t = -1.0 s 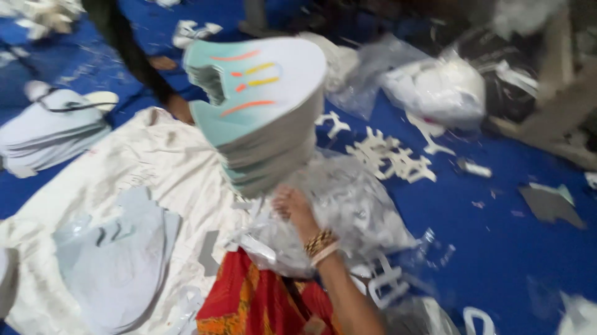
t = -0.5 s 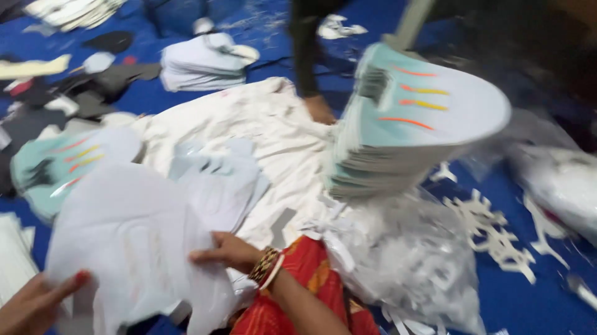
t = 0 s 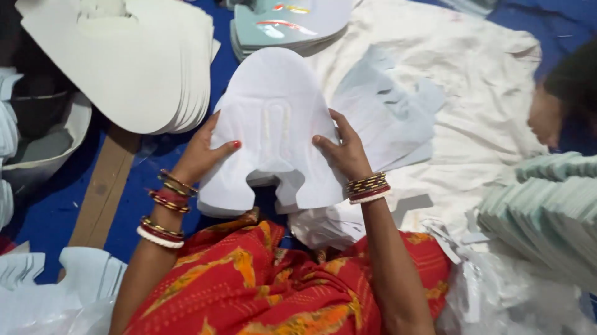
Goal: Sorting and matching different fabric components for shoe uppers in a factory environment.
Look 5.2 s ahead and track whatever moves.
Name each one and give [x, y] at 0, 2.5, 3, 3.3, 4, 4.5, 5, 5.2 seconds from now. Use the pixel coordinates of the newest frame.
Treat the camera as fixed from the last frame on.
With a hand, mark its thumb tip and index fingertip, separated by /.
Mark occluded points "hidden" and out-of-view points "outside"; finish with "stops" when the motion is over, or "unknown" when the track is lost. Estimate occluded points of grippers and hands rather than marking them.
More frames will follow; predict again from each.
white shoe upper lining: [273, 130] [248, 148] stops
white U-shaped reinforcement strip: hidden hidden [363, 215] [371, 214] [368, 216] [416, 199] [308, 188] [284, 173]
left hand: [238, 146]/[226, 115] [170, 193]/[167, 185] [180, 180]/[179, 173] [184, 173]/[181, 162] [374, 225]/[373, 209] [355, 237]/[357, 227] [302, 191]/[308, 180] [270, 177]/[280, 171]
right hand: [313, 139]/[325, 112] [434, 156]/[438, 150] [364, 220]/[371, 207] [393, 220]/[395, 214] [386, 221]/[385, 213] [444, 204]/[447, 191] [335, 168]/[328, 152] [307, 172]/[301, 170]

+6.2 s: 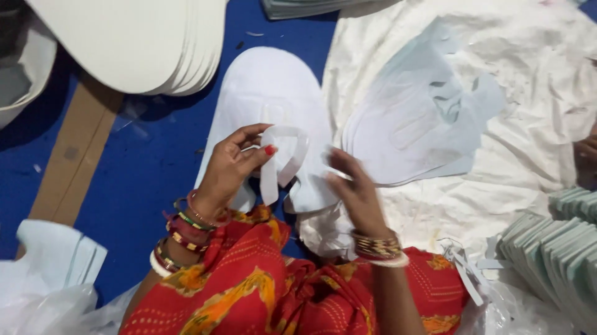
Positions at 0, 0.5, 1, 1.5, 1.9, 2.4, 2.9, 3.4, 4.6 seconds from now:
white U-shaped reinforcement strip: [284, 154] [267, 128] [266, 133] [266, 135] [267, 136] [280, 126] stops
mint and white printed shoe upper: [420, 112] [420, 112] [420, 112] [420, 112] [420, 112] [420, 112] [420, 112] [420, 126] [414, 120]
left hand: [271, 151]/[271, 128] [256, 120]/[254, 102] [260, 124]/[259, 109] [260, 128]/[261, 116] [261, 135]/[262, 115] [267, 199]/[270, 163] [335, 196]/[344, 188] [350, 187]/[370, 170] [361, 166]/[357, 169]
right hand: [328, 177]/[332, 150] [282, 125]/[280, 119] [281, 127]/[285, 115] [282, 133]/[284, 117] [278, 142]/[283, 122] [280, 187]/[291, 153] [365, 182]/[368, 182] [376, 163]/[375, 166] [379, 162]/[379, 164]

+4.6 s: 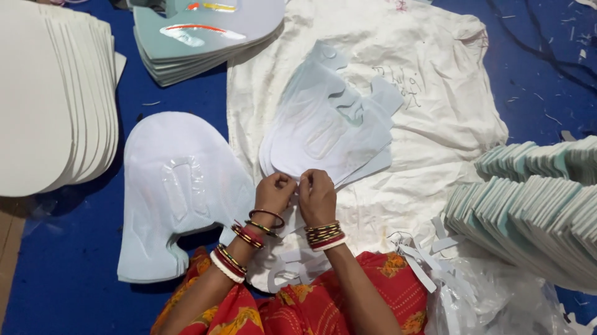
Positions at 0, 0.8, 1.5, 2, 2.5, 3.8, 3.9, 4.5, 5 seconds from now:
mint and white printed shoe upper: [325, 126] [357, 129] [548, 85] hidden hidden hidden hidden hidden hidden
white shoe upper lining: hidden [318, 170] [363, 149] [443, 112] [226, 220] [194, 180] stops
white U-shaped reinforcement strip: hidden hidden hidden hidden hidden [300, 230] [295, 233] [215, 218] [184, 185]
right hand: [305, 175]/[307, 176] [406, 103]/[408, 99] outside [554, 54]/outside [319, 111]/[317, 98] [305, 235]/[304, 214] [296, 236]/[298, 219] [229, 201]/[229, 190] [198, 163]/[197, 158]

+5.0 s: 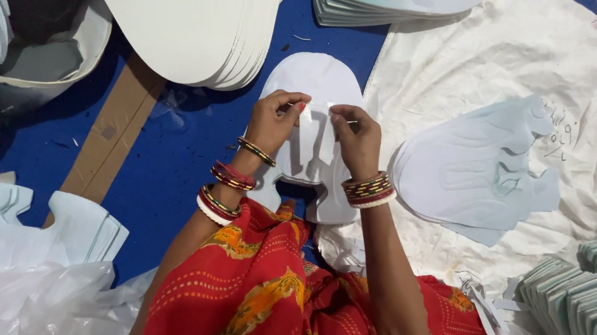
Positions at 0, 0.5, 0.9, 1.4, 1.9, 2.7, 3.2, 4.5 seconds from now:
mint and white printed shoe upper: [474, 166] [474, 166] [474, 166] [474, 166] [474, 166] [474, 166] [485, 172] [469, 174]
left hand: [304, 106]/[310, 100] [304, 106]/[310, 102] [305, 114]/[309, 108] [304, 142]/[296, 117] [298, 151]/[290, 135] [348, 200]/[355, 187] [390, 185]/[391, 179] [388, 172]/[375, 174]
right hand: [335, 116]/[334, 111] [331, 122]/[330, 109] [330, 132]/[328, 114] [326, 145]/[327, 114] [322, 149]/[329, 115] [402, 200]/[413, 195] [398, 183]/[407, 184] [401, 180]/[406, 182]

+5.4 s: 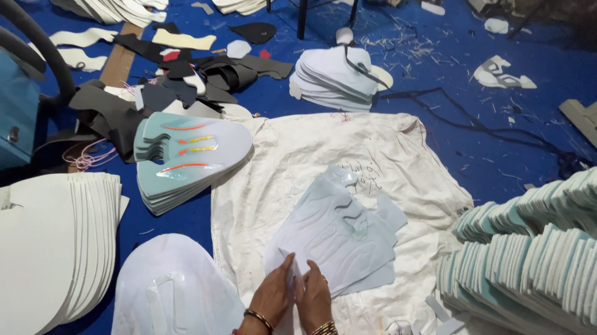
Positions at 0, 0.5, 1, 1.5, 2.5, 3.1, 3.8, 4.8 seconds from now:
mint and white printed shoe upper: [331, 234] [330, 230] [493, 75] outside hidden hidden hidden hidden
white shoe upper lining: hidden [302, 261] [321, 232] [324, 290] [168, 322] [177, 309] stops
left hand: [287, 284]/[292, 259] [298, 284]/[297, 270] [296, 280]/[293, 268] outside/[292, 278] outside/[108, 319] outside outside outside
right hand: [296, 282]/[305, 264] [358, 223]/[356, 223] outside [350, 272]/[350, 235] [217, 322]/[221, 292] [233, 314]/[242, 288] outside outside

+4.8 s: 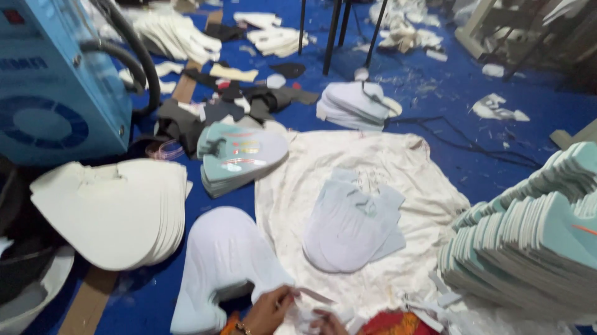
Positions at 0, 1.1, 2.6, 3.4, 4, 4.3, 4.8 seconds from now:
white U-shaped reinforcement strip: [308, 300] [279, 286] [229, 249] [230, 251] stops
left hand: [291, 298]/[295, 295] [271, 278]/[270, 271] [221, 253]/[222, 240] [222, 257]/[224, 240] [230, 262]/[226, 235] [227, 270]/[225, 241] [236, 309]/[244, 276]
right hand: [330, 313]/[314, 310] [306, 311]/[310, 316] [234, 236]/[232, 230] [238, 247]/[233, 234] [242, 255]/[238, 233] [240, 261]/[235, 235] [303, 278]/[300, 266]

